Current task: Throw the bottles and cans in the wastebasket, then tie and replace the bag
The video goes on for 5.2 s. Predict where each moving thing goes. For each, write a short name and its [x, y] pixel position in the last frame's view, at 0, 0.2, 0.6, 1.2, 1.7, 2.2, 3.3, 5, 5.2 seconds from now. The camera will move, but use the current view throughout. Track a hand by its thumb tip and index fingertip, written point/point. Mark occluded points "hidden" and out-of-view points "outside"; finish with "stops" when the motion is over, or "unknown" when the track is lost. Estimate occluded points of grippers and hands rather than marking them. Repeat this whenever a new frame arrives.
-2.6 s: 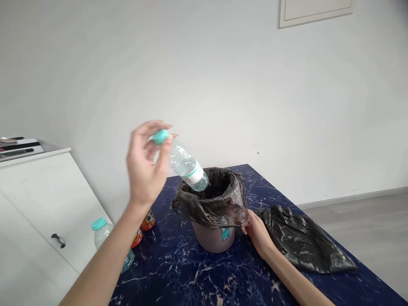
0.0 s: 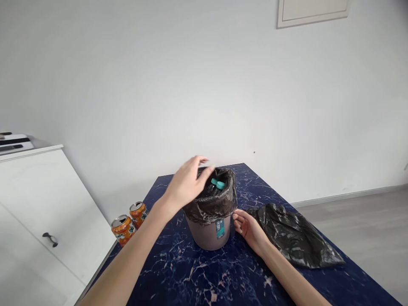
orange soda can: [124, 229] [124, 229] [124, 229] [137, 186] [196, 182] [201, 194] [201, 194] hidden hidden
orange soda can: [139, 214] [139, 214] [139, 214] [139, 214] [139, 214] [139, 214] [201, 173] [203, 191] [203, 191]
translucent black trash bag: [212, 202] [212, 202] [212, 202] [212, 202] [212, 202] [212, 202] [212, 202] [204, 198] [207, 194]
left hand: [214, 168]/[210, 163] [173, 164]/[174, 160] [136, 214]/[120, 211] [141, 189]/[121, 172] [203, 188]/[195, 158] [158, 183]/[152, 176] [206, 176]/[198, 143] [167, 166]/[164, 174] [179, 169]/[173, 175]
right hand: [236, 211]/[237, 215] [236, 211]/[237, 215] [235, 212]/[236, 217] [235, 212]/[236, 216] [236, 212]/[237, 215] [235, 212]/[236, 216] [235, 212]/[236, 215] [244, 162]/[246, 168] [234, 165]/[238, 166]

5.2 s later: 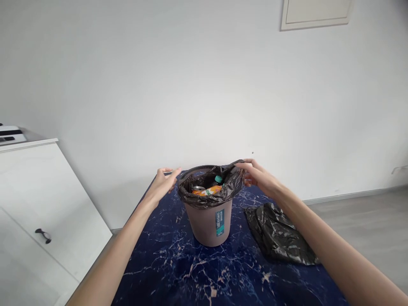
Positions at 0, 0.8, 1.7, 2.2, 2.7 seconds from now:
translucent black trash bag: [210, 192] [219, 176] [226, 160] [226, 159] [210, 164]
left hand: [182, 167]/[174, 173] [191, 179]/[186, 184] [203, 169]/[200, 175] [200, 176]/[201, 178] [169, 143]/[174, 155]
right hand: [236, 164]/[240, 166] [254, 139]/[259, 146] [260, 108]/[264, 118] [280, 101]/[282, 113] [271, 115]/[272, 124]

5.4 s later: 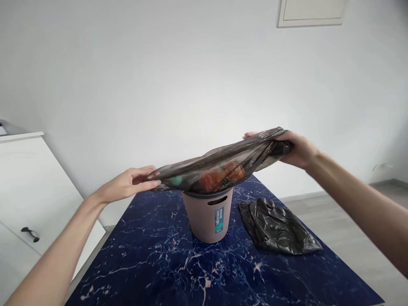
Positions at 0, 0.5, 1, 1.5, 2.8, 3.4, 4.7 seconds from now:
translucent black trash bag: [215, 168] [207, 171] [205, 172] [204, 170] hidden [216, 238] [206, 251]
taupe plastic wastebasket: [208, 213] [208, 213] [208, 213] [208, 213] [203, 199] [219, 177] [219, 177]
left hand: [158, 186]/[165, 178] [161, 145]/[154, 161] [198, 130]/[188, 126] [206, 129]/[197, 120] [203, 228]/[204, 232] [211, 209]/[209, 191] [212, 215]/[212, 225]

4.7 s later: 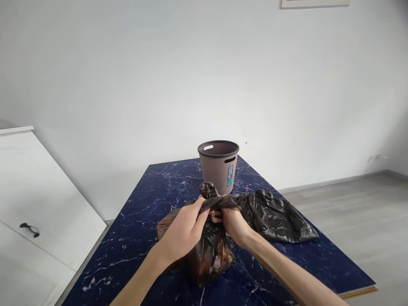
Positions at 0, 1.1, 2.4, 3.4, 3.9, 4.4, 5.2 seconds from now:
translucent black trash bag: [204, 242] [197, 246] [197, 244] [281, 181] [255, 168] [241, 177] [241, 178]
taupe plastic wastebasket: [219, 167] [219, 167] [219, 167] [219, 167] [212, 176] [192, 192] [184, 192]
black plastic trash bag: [276, 217] [276, 217] [276, 217] [276, 217] [276, 217] [276, 217] [259, 225]
left hand: [210, 207]/[210, 217] [203, 198]/[208, 196] [194, 203]/[184, 208] [213, 171]/[216, 156] [211, 169]/[209, 168] [189, 188]/[187, 184] [189, 204]/[188, 193]
right hand: [211, 202]/[212, 207] [219, 213]/[203, 197] [233, 224]/[240, 240] [303, 160]/[302, 159] [268, 155]/[269, 158] [251, 163]/[253, 163] [256, 233]/[262, 239]

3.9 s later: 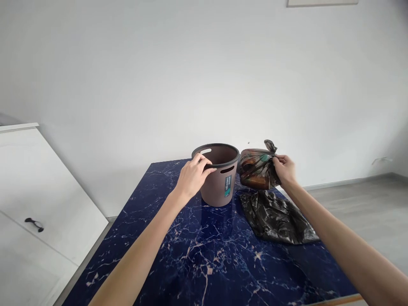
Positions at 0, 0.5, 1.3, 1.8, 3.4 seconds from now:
translucent black trash bag: [259, 167] [244, 177] stops
taupe plastic wastebasket: [217, 175] [198, 190] [190, 191] stops
black plastic trash bag: [276, 218] [276, 218] [271, 224] [232, 265] [189, 267]
left hand: [214, 169]/[212, 167] [192, 187]/[190, 183] [193, 203]/[192, 191] [228, 243]/[214, 256] [128, 219]/[130, 225]
right hand: [272, 156]/[272, 158] [254, 163]/[256, 162] [258, 233]/[264, 239] unknown

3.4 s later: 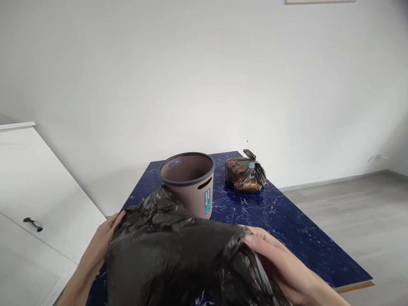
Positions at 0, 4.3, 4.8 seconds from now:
black plastic trash bag: [188, 259] hidden [234, 224]
left hand: [127, 217]/[130, 223] [183, 226]/[187, 251] [175, 224]/[179, 226]
right hand: [242, 238]/[235, 255] [232, 188]/[223, 186] [240, 168]/[230, 176]

